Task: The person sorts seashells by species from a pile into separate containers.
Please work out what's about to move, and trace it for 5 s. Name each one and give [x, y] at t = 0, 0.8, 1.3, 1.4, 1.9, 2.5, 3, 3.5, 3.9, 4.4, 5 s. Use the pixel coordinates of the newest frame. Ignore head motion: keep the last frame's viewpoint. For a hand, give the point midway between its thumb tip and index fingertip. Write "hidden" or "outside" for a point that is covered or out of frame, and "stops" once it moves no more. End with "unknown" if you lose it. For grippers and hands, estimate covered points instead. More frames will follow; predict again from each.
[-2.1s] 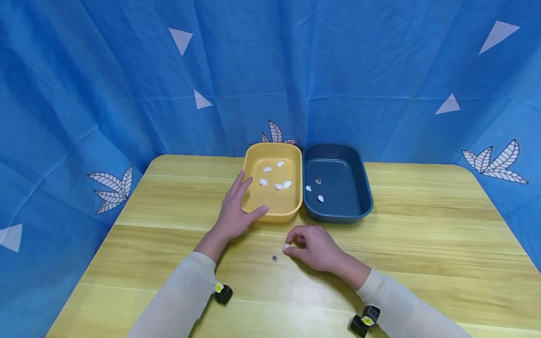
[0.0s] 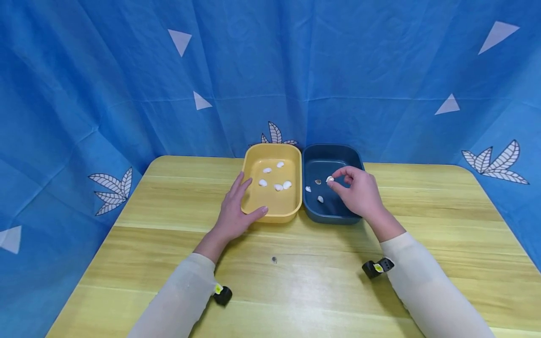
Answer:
right hand: [332, 181] [329, 177] [329, 178] [329, 179] [327, 178] [310, 197] [294, 222] [284, 241] [280, 250] [276, 254] [275, 256]

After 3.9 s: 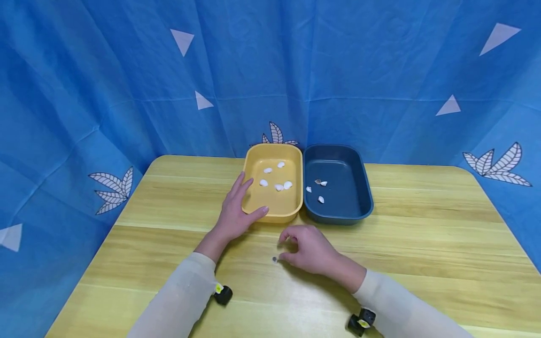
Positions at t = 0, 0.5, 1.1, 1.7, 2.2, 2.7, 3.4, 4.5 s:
small gray seashell: [275, 259] [275, 259] [274, 258] [272, 259] [276, 248] [290, 216] [320, 182] [326, 180]
right hand: [281, 250] [276, 255] [275, 257] [274, 255] [279, 245] [293, 216] [323, 183] [330, 181]

